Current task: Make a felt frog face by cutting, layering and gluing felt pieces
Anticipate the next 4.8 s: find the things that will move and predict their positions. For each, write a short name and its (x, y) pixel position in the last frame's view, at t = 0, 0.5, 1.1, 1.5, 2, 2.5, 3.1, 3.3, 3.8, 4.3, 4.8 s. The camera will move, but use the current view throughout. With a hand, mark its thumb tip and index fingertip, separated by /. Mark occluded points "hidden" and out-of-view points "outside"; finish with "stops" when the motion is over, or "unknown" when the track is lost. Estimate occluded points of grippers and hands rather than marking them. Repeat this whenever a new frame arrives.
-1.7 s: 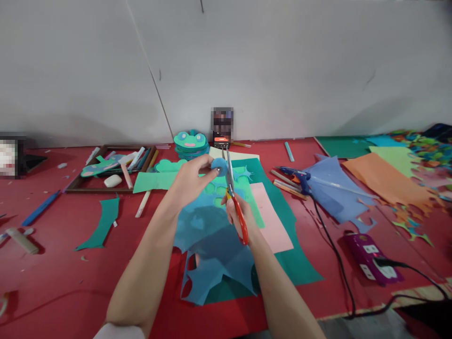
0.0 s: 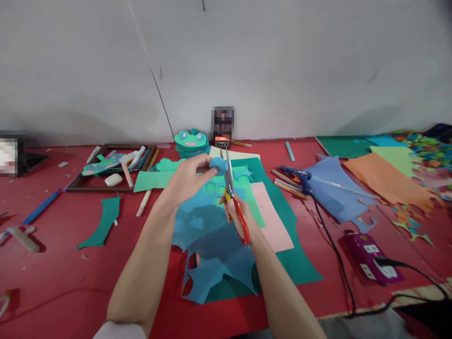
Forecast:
small blue felt circle: (219, 166) (218, 167) (218, 166) (217, 167) (216, 167) (215, 167) (214, 170) stops
left hand: (220, 170)/(217, 173) (220, 170)/(215, 173) (221, 170)/(216, 172) (220, 169)/(215, 172) (218, 170)/(214, 173) (218, 170)/(214, 172) (216, 175)/(213, 177) (212, 176)/(210, 176) (215, 177)/(212, 177) (215, 176)/(210, 177) (214, 172)/(211, 174)

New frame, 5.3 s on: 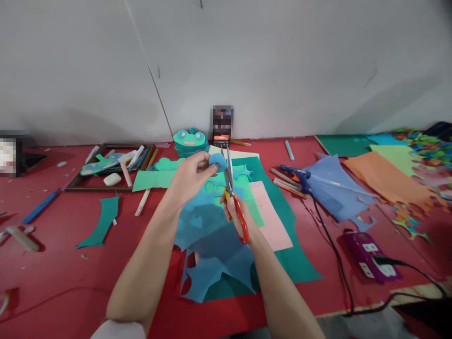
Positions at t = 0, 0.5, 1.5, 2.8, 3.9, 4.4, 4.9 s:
small blue felt circle: (218, 163) (218, 163) (216, 163) (222, 161) (215, 161) (217, 161) (219, 173)
left hand: (222, 165)/(219, 166) (221, 167)/(218, 168) (218, 167)/(216, 168) (223, 164)/(221, 165) (216, 162)/(215, 166) (218, 162)/(218, 165) (221, 175)/(219, 178)

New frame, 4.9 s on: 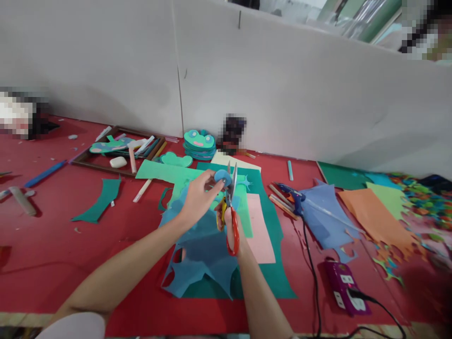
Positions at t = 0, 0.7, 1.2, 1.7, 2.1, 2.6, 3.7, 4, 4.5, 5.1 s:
red and yellow handled scissors: (230, 204) (224, 210) stops
small blue felt circle: (222, 179) (215, 182) stops
left hand: (224, 181)/(221, 183) (217, 184)/(216, 182) (216, 185)/(215, 186) (217, 186)/(215, 187) (217, 187)/(215, 188) (214, 186)/(213, 186) (217, 189)/(215, 190) stops
right hand: (227, 207)/(216, 212) (219, 217)/(212, 219) (221, 217)/(212, 219) unknown

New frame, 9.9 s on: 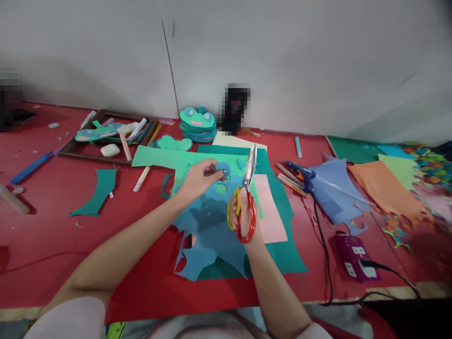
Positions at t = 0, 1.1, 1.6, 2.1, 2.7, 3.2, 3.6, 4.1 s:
small blue felt circle: (223, 171) (223, 180) (221, 179) (225, 178) (227, 176) (226, 181) (231, 177) (233, 177)
spiky blue felt scrap: (243, 163) (248, 172) (447, 296) (376, 249) stops
left hand: (226, 171)/(221, 171) (223, 183)/(227, 185) (222, 181)/(225, 182) (219, 179)/(224, 180) (223, 178)/(222, 181) (217, 170)/(219, 177) (211, 173)/(218, 165) (205, 167)/(199, 156)
right hand: (241, 189)/(234, 204) (254, 164)/(251, 167) (254, 194)/(252, 193) (227, 179)/(229, 187) (233, 177)/(230, 184) (226, 183)/(226, 184) (233, 178)/(233, 180) (233, 180)/(233, 181)

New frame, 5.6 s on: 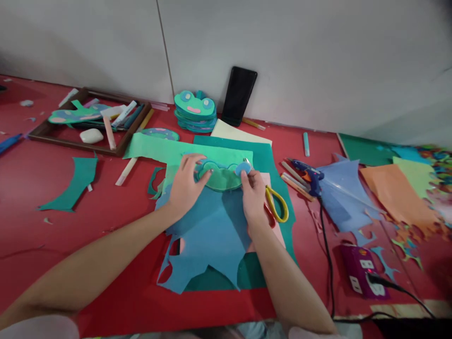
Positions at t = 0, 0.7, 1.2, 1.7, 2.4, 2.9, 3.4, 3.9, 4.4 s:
small blue felt circle: (243, 170) (250, 169) (247, 169) (235, 175) (246, 172) (244, 172) (247, 170) (247, 171) (235, 177)
left hand: (211, 172)/(209, 162) (211, 170)/(203, 174) (214, 171)/(206, 177) unknown
right hand: (244, 173)/(243, 176) (249, 171)/(251, 174) (247, 172)/(248, 175) (236, 178)/(237, 180) (246, 173)/(250, 176) (244, 174)/(248, 176) (249, 173)/(248, 176) (248, 174)/(249, 176) (236, 178)/(238, 181)

